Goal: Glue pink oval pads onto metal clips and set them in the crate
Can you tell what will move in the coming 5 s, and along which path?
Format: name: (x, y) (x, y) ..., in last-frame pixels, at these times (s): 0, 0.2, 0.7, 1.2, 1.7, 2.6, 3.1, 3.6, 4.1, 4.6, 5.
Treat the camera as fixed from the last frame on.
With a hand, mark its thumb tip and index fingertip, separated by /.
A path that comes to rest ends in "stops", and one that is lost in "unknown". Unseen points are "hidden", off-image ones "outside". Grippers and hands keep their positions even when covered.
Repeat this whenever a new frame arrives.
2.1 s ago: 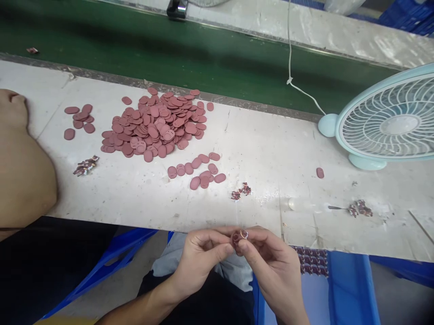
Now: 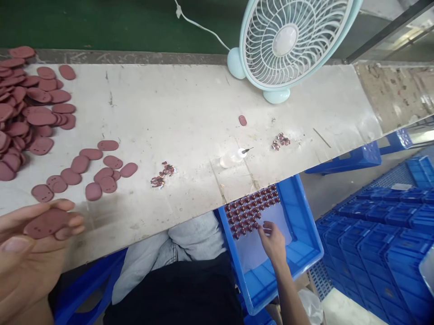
translucent glue bottle: (231, 160) (231, 160) (235, 174) (213, 241) (216, 237) (186, 259) (224, 181) (174, 175) stops
pink oval pad: hidden hidden (157, 236) (164, 235) (159, 235) (163, 238) (149, 240) (132, 237) (129, 238) (141, 239) (141, 239)
maroon metal clip: (167, 169) (167, 169) (167, 169) (167, 169) (167, 169) (167, 169) (167, 169) (167, 169) (177, 197) (154, 231) (153, 230)
right hand: (261, 222)/(263, 223) (266, 215)/(266, 215) (245, 158)/(226, 155) (192, 240)/(200, 218) (196, 238)/(204, 215) (189, 252)/(194, 224) (238, 169)/(222, 162) (165, 181)/(165, 173) (169, 200)/(174, 195) (153, 239)/(138, 227) (150, 239)/(142, 233)

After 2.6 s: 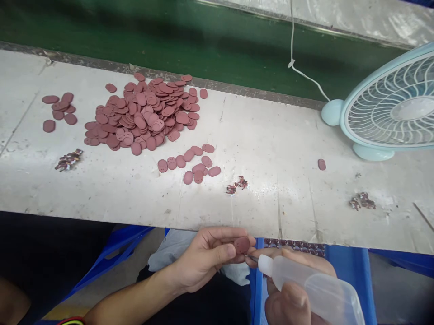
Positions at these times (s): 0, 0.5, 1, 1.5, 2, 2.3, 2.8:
translucent glue bottle: (312, 287) (310, 222) (299, 205) stops
pink oval pad: (241, 245) (236, 242) (221, 231) (218, 231) (230, 237) (231, 237) (234, 237)
maroon metal clip: (241, 182) (241, 182) (241, 182) (255, 214) (236, 235) stops
left hand: (236, 248)/(245, 233) (233, 247)/(241, 230) (217, 235)/(225, 221) (216, 234)/(222, 220) (227, 247)/(226, 237) (227, 242)/(227, 245) (229, 241)/(228, 244)
right hand: (289, 276)/(290, 252) (323, 215)/(304, 201) (251, 196)/(249, 188) (252, 214)/(253, 210) (237, 242)/(231, 226) (237, 241)/(233, 233) (237, 240)/(235, 233)

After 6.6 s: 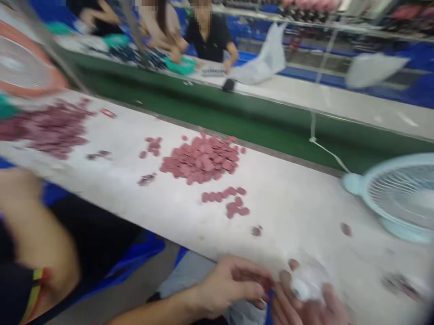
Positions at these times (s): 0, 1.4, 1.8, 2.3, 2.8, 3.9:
translucent glue bottle: (309, 278) outside outside (328, 269) (325, 257) (325, 257)
pink oval pad: hidden (268, 285) (268, 285) (260, 274) (238, 254) (253, 265)
maroon metal clip: (257, 231) (257, 231) (257, 231) (257, 231) (257, 229) (253, 268)
left hand: (274, 297)/(275, 280) (267, 293)/(274, 286) (265, 292)/(272, 283) (258, 280)/(261, 268) (234, 255)/(239, 247) (245, 275)/(244, 273)
right hand: (328, 280)/(296, 268) outside/(307, 287) outside/(328, 310) (342, 264)/(326, 250) (259, 234)/(262, 240) (254, 272)/(249, 265)

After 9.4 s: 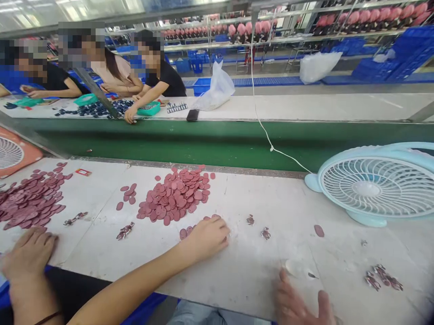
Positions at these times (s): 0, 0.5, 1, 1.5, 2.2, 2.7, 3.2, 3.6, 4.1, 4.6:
translucent glue bottle: (298, 270) (297, 274) (290, 273) (288, 276) (280, 273) (256, 293) (257, 290) (272, 314) (269, 318) outside
pink oval pad: hidden hidden hidden hidden (203, 262) (236, 302) stops
left hand: (230, 239)/(232, 236) (221, 238)/(228, 237) (210, 267)/(220, 259) (209, 266)/(212, 263) (201, 265)/(208, 260) (235, 301)/(239, 297) (238, 304)/(243, 296) (236, 304)/(240, 296) (235, 306)/(240, 295) (234, 307)/(238, 295)

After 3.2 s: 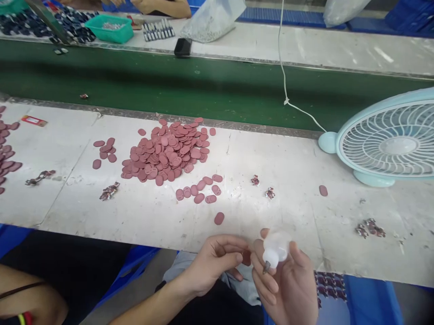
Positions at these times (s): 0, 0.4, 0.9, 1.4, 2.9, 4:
translucent glue bottle: (276, 248) (302, 276) (297, 279) (302, 290) (315, 221) (315, 221)
pink oval pad: (246, 257) (247, 257) (245, 256) (245, 258) (235, 251) (241, 252)
maroon metal clip: (270, 193) (270, 193) (270, 193) (270, 193) (270, 193) (246, 252)
left hand: (247, 258)/(250, 250) (244, 258)/(248, 250) (244, 260)/(247, 249) (244, 261)/(246, 250) (232, 252)/(237, 242) (238, 260)/(238, 246)
right hand: (292, 240)/(267, 234) (287, 272)/(294, 255) (274, 273)/(292, 256) (277, 287)/(295, 263) (309, 229)/(298, 222) (246, 259)/(243, 252)

